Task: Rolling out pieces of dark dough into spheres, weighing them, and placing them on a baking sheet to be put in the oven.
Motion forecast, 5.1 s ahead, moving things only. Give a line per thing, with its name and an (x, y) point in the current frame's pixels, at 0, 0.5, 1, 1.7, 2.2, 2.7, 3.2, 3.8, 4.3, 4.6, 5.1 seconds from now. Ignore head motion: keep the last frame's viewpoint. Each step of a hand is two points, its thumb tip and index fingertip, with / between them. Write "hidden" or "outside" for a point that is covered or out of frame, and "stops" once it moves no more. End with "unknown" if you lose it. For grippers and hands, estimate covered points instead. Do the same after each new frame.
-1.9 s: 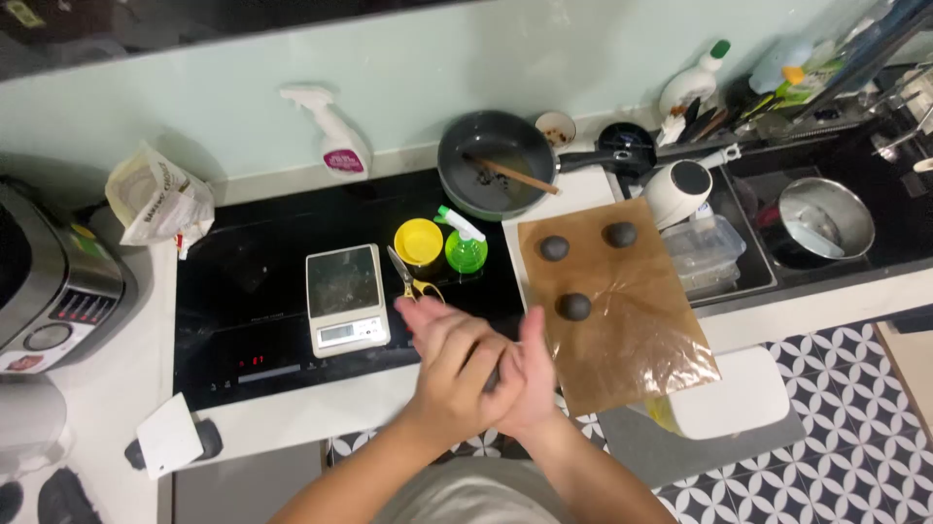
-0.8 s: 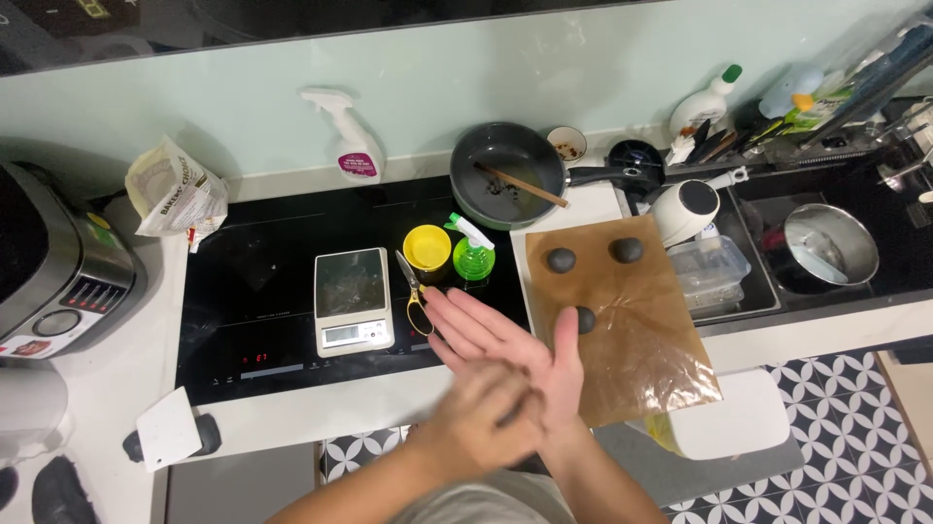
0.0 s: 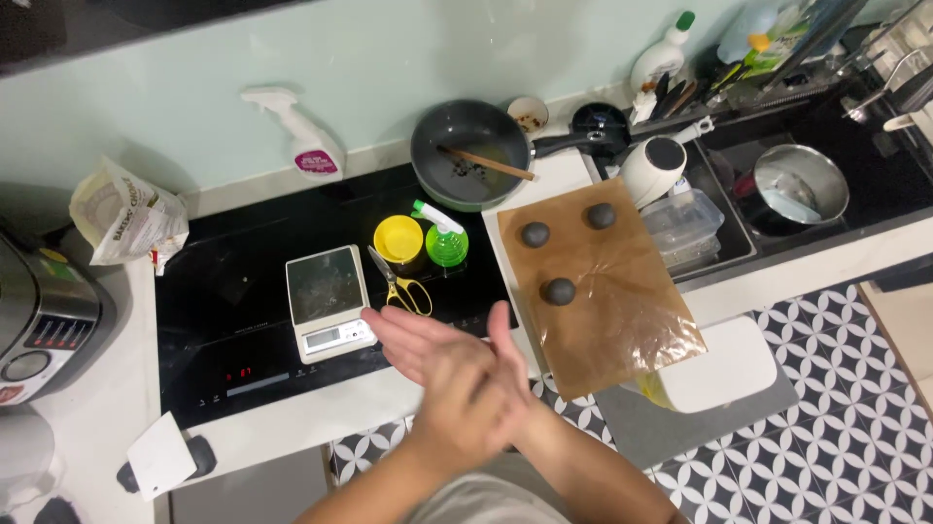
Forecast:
dark dough ball: (474, 391) (458, 398) (444, 420) (407, 386) (419, 414) (421, 387) (419, 382) (487, 365) (544, 349) (582, 332) (595, 330)
left hand: (514, 392)/(505, 371) (481, 379)/(466, 354) (503, 417)/(488, 402) (467, 378)/(456, 355) (496, 412)/(478, 387) (496, 385)/(480, 363) (483, 386)/(468, 359) (497, 410)/(489, 345) (534, 374)/(534, 352) (568, 360)/(567, 334) (560, 368)/(580, 322)
right hand: (512, 302)/(387, 312) (507, 306)/(387, 320) (513, 296)/(387, 311) (488, 303)/(369, 322) (498, 294)/(373, 315) (475, 304)/(362, 319) (493, 290)/(373, 314) (513, 302)/(435, 318) (575, 375)/(581, 355) (572, 400)/(573, 370) (589, 395)/(584, 372)

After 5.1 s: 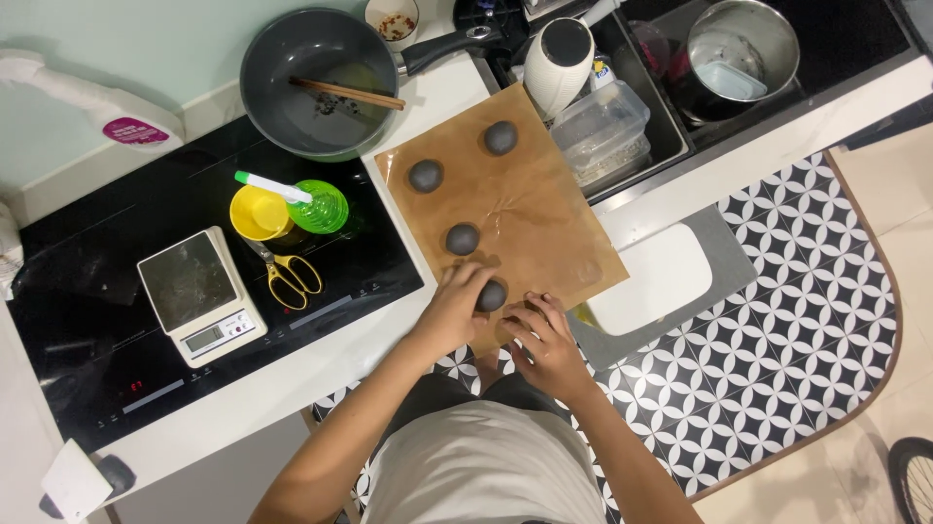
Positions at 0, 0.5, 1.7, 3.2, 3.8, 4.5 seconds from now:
dark dough ball: (490, 295) (485, 305) hidden (340, 354) stops
white dough scraper: (74, 482) (74, 482) outside outside outside (87, 487)
small dark dough log: (109, 477) (109, 477) (41, 492) outside (23, 491) (30, 485)
left hand: (481, 320)/(496, 267) (485, 320)/(503, 269) outside (54, 511)/outside outside (86, 500)/(80, 485)
right hand: (514, 344)/(504, 324) (522, 350)/(501, 331) (54, 521)/(11, 485) (23, 518)/outside (76, 500)/(16, 467) (97, 473)/(84, 465)

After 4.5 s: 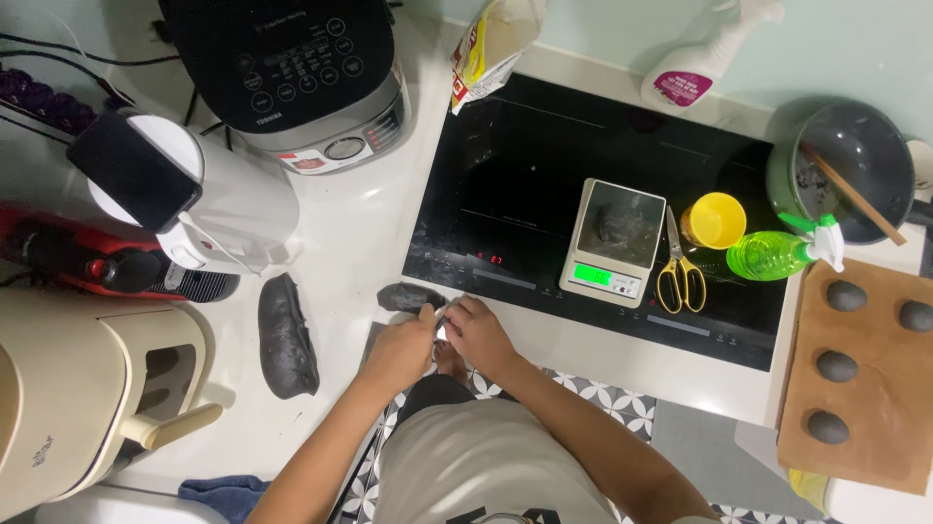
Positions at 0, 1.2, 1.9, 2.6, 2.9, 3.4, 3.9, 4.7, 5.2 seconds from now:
white dough scraper: (433, 329) (428, 311) (413, 350) (416, 315) (404, 347) (409, 349) (430, 329) (370, 307) (370, 307)
small dark dough log: (411, 298) (401, 303) (408, 306) (390, 299) (393, 312) stops
dark dough portion: (618, 224) (618, 224) (618, 224) (618, 224) (618, 224) (618, 224) (618, 224) (616, 247) (670, 254)
left hand: (426, 338)/(423, 321) (437, 323)/(413, 311) (416, 344)/(401, 334) (421, 321)/(395, 310) (406, 344)/(388, 330) (410, 343)/(394, 331) (434, 338)/(416, 327) (609, 267)/(613, 226) (683, 256)/(694, 241)
right hand: (447, 325)/(447, 313) (446, 317)/(438, 302) (557, 259)/(564, 246) (436, 321)/(429, 305) (437, 326)/(434, 313) (431, 321)/(432, 310) (443, 326)/(434, 312) (629, 265)/(634, 240) (674, 254)/(645, 243)

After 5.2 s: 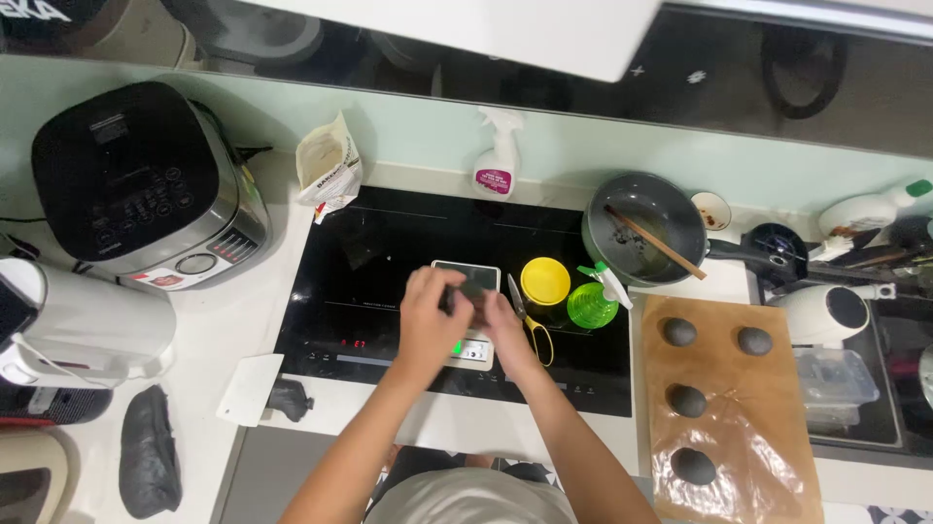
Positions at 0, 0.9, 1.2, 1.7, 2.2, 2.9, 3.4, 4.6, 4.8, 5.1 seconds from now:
dark dough portion: (468, 297) (449, 438) (445, 484) outside outside outside hidden outside outside outside
left hand: (456, 295)/(457, 281) (480, 439)/(465, 401) (474, 487)/(463, 440) outside outside outside outside/(653, 523) outside/(656, 515) outside outside
right hand: (488, 298)/(477, 294) (525, 391)/(413, 366) (529, 441)/(412, 394) (664, 479)/(517, 412) (715, 487)/(560, 432) (756, 479)/(591, 421) (718, 480)/(559, 429) (730, 482)/(575, 423) (744, 478)/(589, 418) (737, 482)/(588, 420)

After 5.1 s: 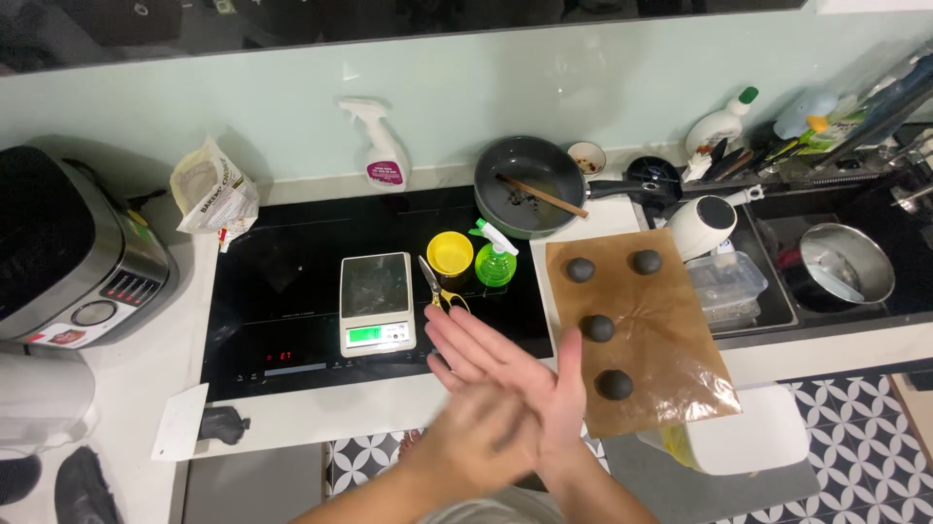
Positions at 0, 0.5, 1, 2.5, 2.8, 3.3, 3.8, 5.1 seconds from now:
dark dough portion: (506, 426) (523, 439) (492, 394) (482, 362) (487, 356) (491, 384) (510, 402) (503, 398)
left hand: (540, 441)/(538, 426) (547, 441)/(541, 421) (527, 427)/(526, 394) (522, 382)/(512, 354) (513, 364)/(504, 346) (529, 406)/(524, 386) (534, 410)/(523, 393) (538, 422)/(534, 401)
right hand: (576, 330)/(446, 316) (569, 337)/(437, 321) (572, 346)/(449, 328) (570, 309)/(446, 299) (541, 301)/(434, 299) (555, 297)/(436, 295) (555, 302)/(431, 300) (577, 312)/(446, 308)

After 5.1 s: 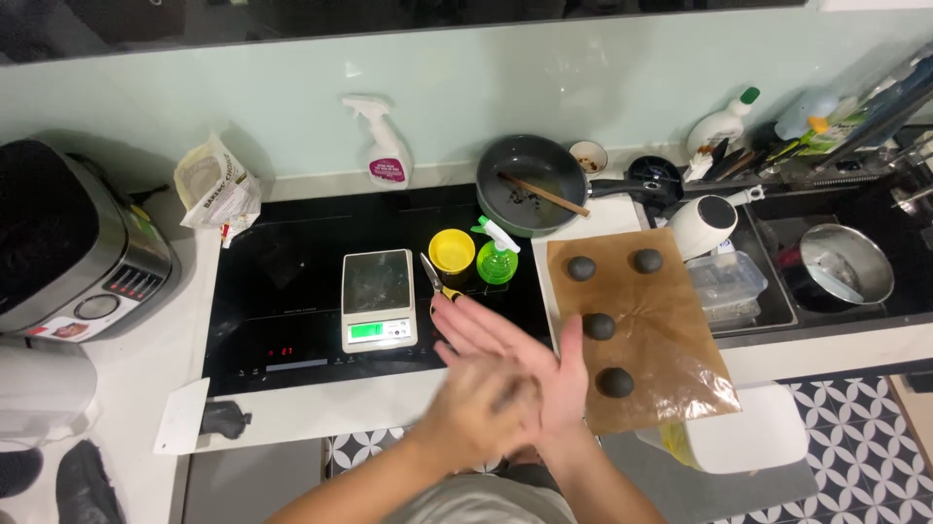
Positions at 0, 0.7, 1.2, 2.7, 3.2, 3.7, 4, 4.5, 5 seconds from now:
dark dough portion: (507, 394) (494, 378) (513, 417) (515, 411) (522, 405) (493, 372) (492, 376) (519, 413) (525, 407)
left hand: (542, 419)/(538, 398) (532, 396)/(526, 370) (546, 434)/(542, 407) (549, 432)/(545, 407) (552, 412)/(543, 388) (525, 386)/(518, 365) (530, 396)/(521, 366) (549, 428)/(543, 403) (555, 412)/(544, 392)
right hand: (582, 310)/(452, 305) (563, 324)/(444, 320) (589, 312)/(459, 300) (584, 317)/(459, 307) (564, 316)/(450, 312) (566, 322)/(444, 311) (571, 321)/(446, 311) (582, 314)/(459, 305) (573, 316)/(453, 308)

